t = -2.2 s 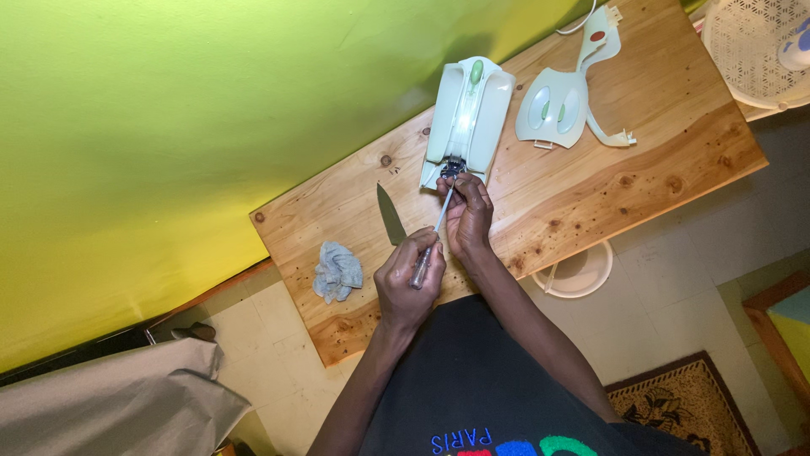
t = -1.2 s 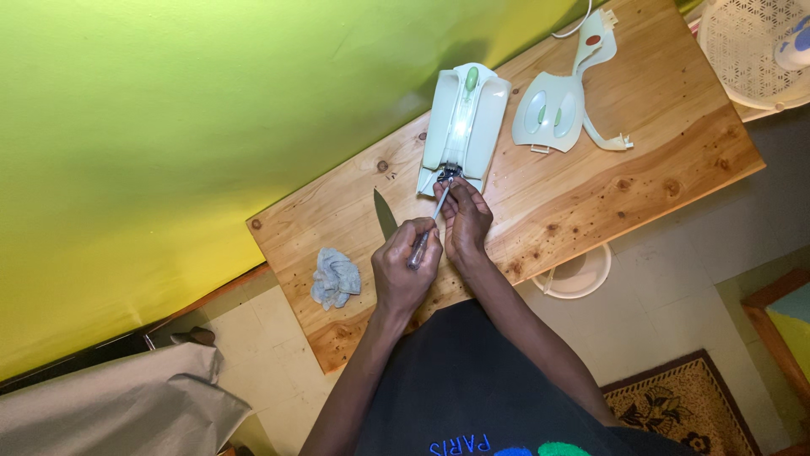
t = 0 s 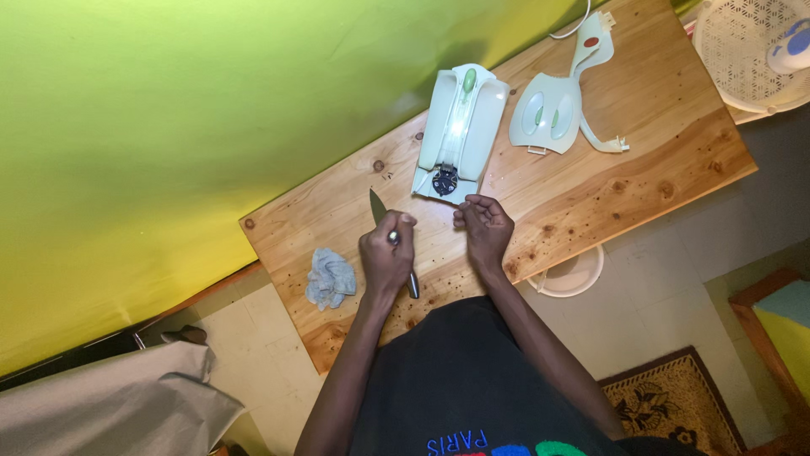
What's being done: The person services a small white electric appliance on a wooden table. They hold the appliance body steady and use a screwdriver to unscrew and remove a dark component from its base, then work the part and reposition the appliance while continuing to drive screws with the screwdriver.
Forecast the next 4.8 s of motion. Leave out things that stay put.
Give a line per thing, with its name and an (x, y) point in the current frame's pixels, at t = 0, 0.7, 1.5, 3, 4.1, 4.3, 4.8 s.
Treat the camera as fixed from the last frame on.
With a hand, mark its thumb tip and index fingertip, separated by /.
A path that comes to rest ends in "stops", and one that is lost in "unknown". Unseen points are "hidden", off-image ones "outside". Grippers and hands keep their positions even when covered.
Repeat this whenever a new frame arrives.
white and pale green electric iron body: (461, 133) (461, 130) (463, 130) (503, 125) (494, 119) (487, 116) (486, 115)
clear-handled screwdriver: (396, 233) (441, 193) (414, 190) (453, 186) (474, 134) (470, 131) (468, 130)
left hand: (403, 217)/(412, 222) (449, 197)/(441, 182) (428, 188)/(431, 181) (468, 184)/(467, 168) (504, 139)/(494, 149) (500, 134)/(492, 141) (497, 133)/(489, 145)
right hand: (465, 204)/(467, 197) (456, 201)/(458, 181) (449, 203)/(450, 184) (480, 184)/(482, 175) (477, 191)/(480, 182) (479, 185)/(483, 178) (479, 182)/(480, 168)

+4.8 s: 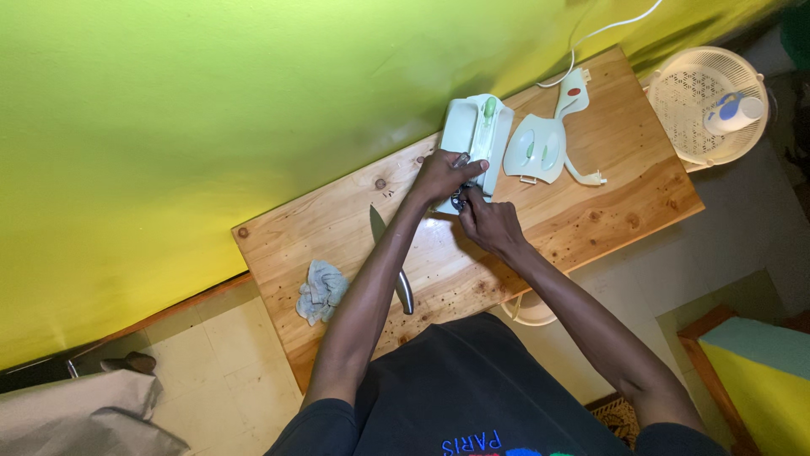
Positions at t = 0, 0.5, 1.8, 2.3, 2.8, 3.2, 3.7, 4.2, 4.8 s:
white and pale green electric iron body: (473, 149) (468, 151) (463, 152) (465, 155) (463, 152) (472, 159) (469, 153) (452, 166) (447, 173)
clear-handled screwdriver: (459, 161) (458, 163) (451, 166) (433, 210) (422, 210) (430, 206) (409, 192) (405, 187) (365, 205)
left hand: (485, 165)/(476, 175) (484, 167)/(476, 174) (478, 169)/(472, 171) (445, 208)/(443, 204) (440, 209)/(439, 209) (445, 205)/(440, 205) (422, 191)/(421, 188) (419, 180)/(419, 180) (407, 183)/(406, 183)
right hand: (466, 208)/(467, 195) (467, 211)/(472, 198) (465, 211)/(468, 201) (454, 213)/(453, 203) (443, 213)/(442, 200) (496, 184)/(499, 180) (476, 144)/(466, 155) (471, 172)/(460, 168) (455, 181)/(444, 178)

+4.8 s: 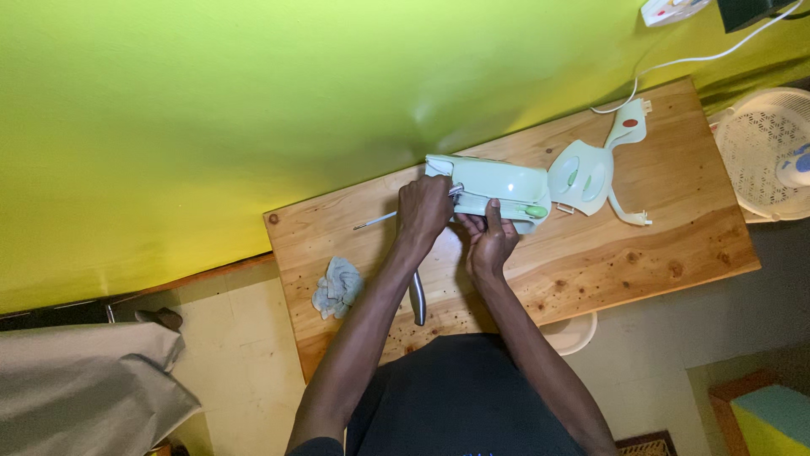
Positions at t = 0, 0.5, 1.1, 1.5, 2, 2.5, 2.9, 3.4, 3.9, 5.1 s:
clear-handled screwdriver: (400, 212) (401, 218) (403, 220) (403, 229) (403, 234) (403, 226) (401, 228) (433, 194) (431, 232) (447, 233)
left hand: (446, 195)/(444, 195) (448, 197)/(449, 190) (451, 203)/(451, 193) (451, 197)/(450, 186) (451, 196)/(451, 190) (453, 202)/(455, 192) (456, 200)/(452, 196) (443, 187)/(441, 193) (430, 234)/(429, 225) (449, 257)/(452, 243)
right hand: (496, 201)/(485, 196) (508, 200)/(496, 194) (510, 199)/(498, 192) (510, 201)/(500, 192) (512, 202)/(501, 194) (508, 205)/(500, 198) (509, 206)/(501, 198) (513, 203)/(502, 194) stops

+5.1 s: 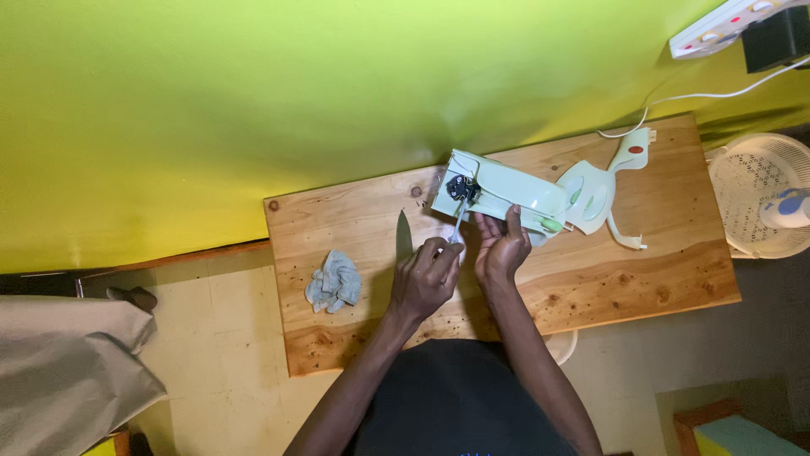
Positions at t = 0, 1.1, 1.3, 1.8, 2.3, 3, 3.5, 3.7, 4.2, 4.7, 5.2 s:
white and pale green electric iron body: (502, 196) (502, 196) (502, 196) (506, 198) (506, 194) (506, 193) (509, 190) (508, 189) (506, 190) (515, 190) (519, 190)
clear-handled screwdriver: (454, 234) (445, 232) (444, 235) (438, 224) (453, 229) (439, 224) (461, 227) (460, 232) (457, 228) (448, 224) (458, 233)
left hand: (455, 258)/(459, 244) (445, 248)/(446, 237) (445, 246)/(446, 237) (437, 230)/(440, 221) (456, 242)/(454, 229) (429, 226)/(436, 218) (467, 257)/(465, 239) (466, 255)/(466, 239) (463, 246)/(463, 231) (454, 245)/(458, 226) (456, 253)/(463, 242)
right hand: (519, 208)/(510, 201) (518, 209)/(508, 201) (518, 208)/(507, 201) (519, 209)/(507, 203) (522, 207)/(511, 200) (523, 206)/(514, 197) (529, 203)/(519, 193) (528, 203)/(517, 194) (523, 203)/(512, 196) (530, 203)/(521, 196) (535, 201)/(526, 195)

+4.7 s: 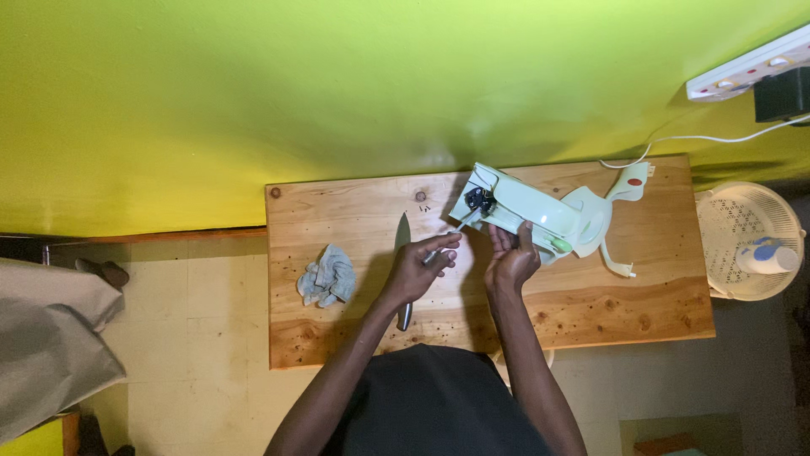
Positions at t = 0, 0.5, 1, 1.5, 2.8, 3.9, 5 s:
clear-handled screwdriver: (451, 236) (457, 245) (460, 244) (458, 240) (462, 245) (491, 174) (485, 174)
left hand: (454, 257)/(459, 238) (454, 265)/(461, 254) (455, 263)/(458, 262) (450, 255)/(457, 254) (453, 269)/(459, 270) (482, 207)/(486, 204) (474, 209)/(480, 198)

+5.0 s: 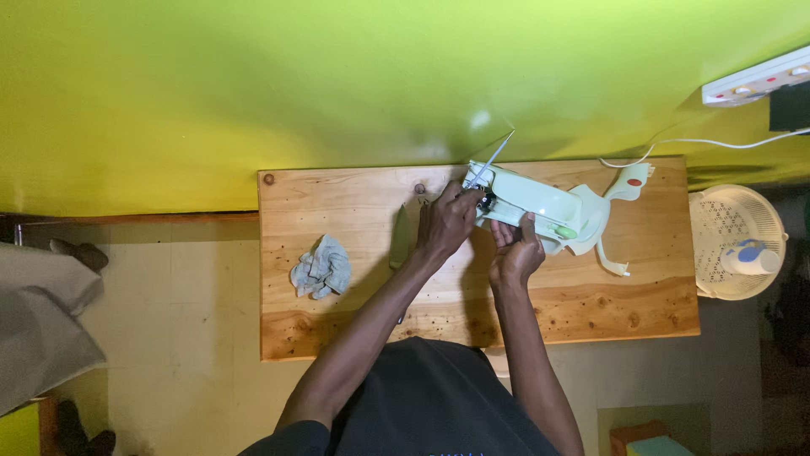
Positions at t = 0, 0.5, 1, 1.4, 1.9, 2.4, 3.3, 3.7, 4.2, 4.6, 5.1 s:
white and pale green electric iron body: (523, 205) (499, 217) (486, 219) (487, 215) (508, 204) (507, 202) (505, 206) (503, 209) stops
clear-handled screwdriver: (485, 168) (429, 236) (425, 262) (428, 252) (460, 241) (463, 234) (460, 235) (462, 237) (463, 238) (480, 240) hidden
left hand: (472, 203)/(479, 193) (420, 260)/(418, 244) (413, 278)/(415, 264) (423, 260)/(423, 246) (459, 244)/(457, 234) (459, 238)/(459, 228) (455, 239)/(454, 228) (458, 239)/(456, 230) (462, 240)/(460, 230) (473, 242)/(481, 228) (472, 240)/(482, 237)
right hand: (533, 213)/(521, 210) (522, 216)/(507, 227) (495, 208)/(484, 215) (497, 205)/(487, 208) (518, 184)/(503, 196) (516, 181)/(502, 190) (510, 186)/(492, 191) (508, 191)/(491, 195) (508, 193)/(489, 198) (506, 192)/(486, 199) (500, 191)/(484, 197)

